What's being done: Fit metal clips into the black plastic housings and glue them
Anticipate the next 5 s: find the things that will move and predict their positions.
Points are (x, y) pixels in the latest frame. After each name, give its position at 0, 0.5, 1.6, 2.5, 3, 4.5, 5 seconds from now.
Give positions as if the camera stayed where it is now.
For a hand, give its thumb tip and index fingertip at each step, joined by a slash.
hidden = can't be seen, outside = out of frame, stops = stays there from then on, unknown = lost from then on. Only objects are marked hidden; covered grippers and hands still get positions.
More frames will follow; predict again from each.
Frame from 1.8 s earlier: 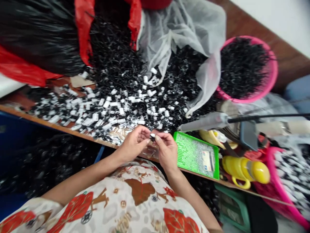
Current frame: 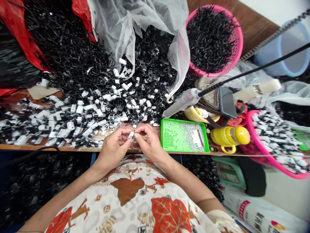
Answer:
round black plastic housing: hidden hidden hidden (132, 153) (128, 134) stops
small white and black clip: (131, 135) (132, 138) (140, 135) (131, 151) (131, 133) stops
left hand: (134, 139)/(132, 133) (134, 140)/(137, 135) (120, 104)/(126, 100) (133, 151)/(131, 147) (126, 133)/(128, 129) unknown
right hand: (135, 134)/(135, 134) (135, 137)/(131, 138) (139, 138)/(142, 132) (130, 157)/(130, 147) (147, 144)/(143, 138) (142, 144)/(137, 138) (140, 145)/(138, 141)

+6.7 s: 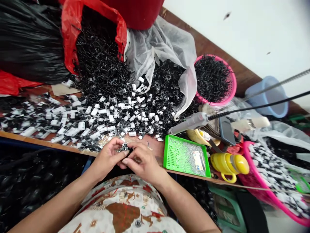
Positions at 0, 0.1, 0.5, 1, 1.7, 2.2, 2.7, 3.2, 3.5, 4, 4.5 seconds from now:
round black plastic housing: (125, 151) (124, 153) (125, 148) (122, 149) (125, 150) (124, 150) (129, 151) (127, 147) (127, 149) (129, 149) (131, 152)
left hand: (130, 150)/(123, 146) (129, 148)/(122, 145) (129, 146)/(125, 142) (126, 145)/(124, 142) (127, 146)/(125, 144) (127, 146)/(125, 144) (132, 147)/(127, 143) (131, 143)/(127, 139) (132, 146)/(128, 142) (133, 146)/(129, 142) (136, 150)/(133, 145)
right hand: (128, 156)/(131, 157) (135, 149)/(136, 150) (126, 117)/(125, 114) (131, 115)/(134, 119) (129, 110)/(132, 106) (122, 94)/(122, 96) (137, 133)/(140, 138) (140, 116)/(138, 113) (132, 96)/(129, 98) (127, 91)/(125, 90) (135, 140)/(138, 141)

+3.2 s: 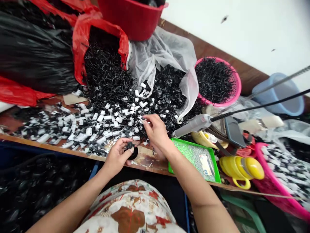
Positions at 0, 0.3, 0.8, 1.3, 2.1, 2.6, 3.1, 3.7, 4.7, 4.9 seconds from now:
round black plastic housing: (131, 151) (132, 153) (133, 153) (136, 155) (140, 167) (130, 164) (133, 160) (135, 154) (125, 157) (126, 159)
small white and black clip: hidden hidden hidden hidden (141, 163) (130, 163) (132, 158) (135, 153) hidden hidden
left hand: (135, 148)/(132, 143) (136, 150)/(133, 146) (137, 150)/(134, 146) (140, 154)/(137, 149) (145, 169)/(141, 162) (131, 154)/(131, 153) unknown
right hand: (143, 120)/(141, 118) (135, 102)/(133, 103) (131, 98)/(129, 96) (139, 144)/(142, 145) (145, 159)/(151, 165) (140, 139)/(142, 139) (144, 155)/(145, 149) (145, 149)/(143, 149) (156, 118)/(152, 114) (156, 114)/(151, 111)

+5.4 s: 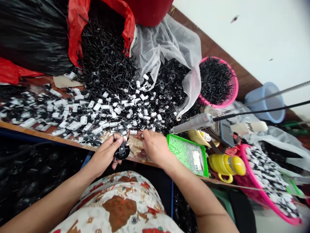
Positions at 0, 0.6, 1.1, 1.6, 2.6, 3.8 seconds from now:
round black plastic housing: (122, 151) (124, 149) (124, 150) (125, 148) (130, 150) (134, 162)
small black plastic cover piece: (142, 136) (142, 145) (143, 141) (145, 148) (131, 147) hidden
left hand: (124, 138)/(123, 142) (124, 136)/(126, 139) (120, 133)/(126, 140) (121, 131)/(129, 139) (136, 152)/(135, 144) (135, 168)/(136, 159)
right hand: (146, 138)/(144, 135) (140, 151)/(141, 138) (144, 146)/(143, 141) (142, 149)/(143, 141) (134, 157)/(137, 137) (140, 165)/(141, 167)

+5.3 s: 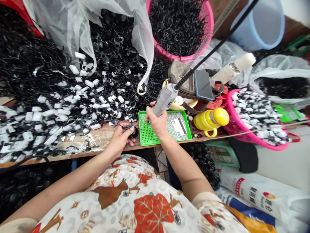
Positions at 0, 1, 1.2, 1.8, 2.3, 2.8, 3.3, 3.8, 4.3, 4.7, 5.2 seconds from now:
grey electric screwdriver: (164, 100) (156, 109) (154, 110) (159, 98) (173, 101) (157, 103) (159, 102) (170, 104) (162, 105) (159, 103) (155, 102)
round black plastic housing: (133, 133) (128, 134) (128, 133) (134, 134) (135, 135) (135, 136) (135, 136) (134, 136) (134, 136) (134, 136) (127, 140)
left hand: (137, 128)/(131, 127) (137, 129)/(130, 128) (137, 131)/(130, 129) (134, 123)/(132, 127) (133, 125)/(132, 129) (134, 126)/(134, 130) (135, 126)/(133, 130) (135, 125)/(133, 130) (135, 125)/(133, 130) (135, 126)/(134, 130) (129, 129)/(127, 132)
right hand: (146, 107)/(150, 104) (132, 118)/(134, 114) (131, 120)/(132, 115) (141, 106)/(146, 104) (149, 106)/(152, 99) (135, 110)/(138, 104) (139, 108)/(143, 102) (145, 109)/(148, 102) (137, 112)/(144, 105) (136, 111)/(140, 109) (137, 109)/(142, 107)

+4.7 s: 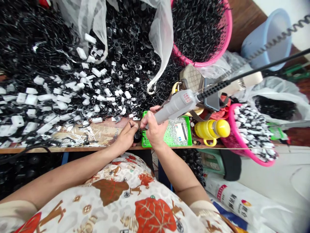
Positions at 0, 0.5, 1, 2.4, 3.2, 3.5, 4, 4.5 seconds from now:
grey electric screwdriver: (172, 107) (167, 105) (166, 106) (171, 113) (159, 94) stops
round black plastic housing: (138, 135) (131, 139) (134, 136) hidden hidden hidden hidden hidden
left hand: (140, 126)/(138, 129) (134, 128)/(131, 131) (142, 140)/(136, 133) (45, 187)/(52, 172) (95, 129)/(93, 131) (104, 132)/(101, 133) (74, 115)/(74, 115) (101, 126)/(95, 128)
right hand: (147, 111)/(150, 109) (147, 109)/(151, 107) (147, 110)/(150, 106) (145, 117)/(150, 109) (151, 118)/(159, 111) (107, 133)/(109, 130) (102, 121)/(107, 123) (113, 124)/(108, 124)

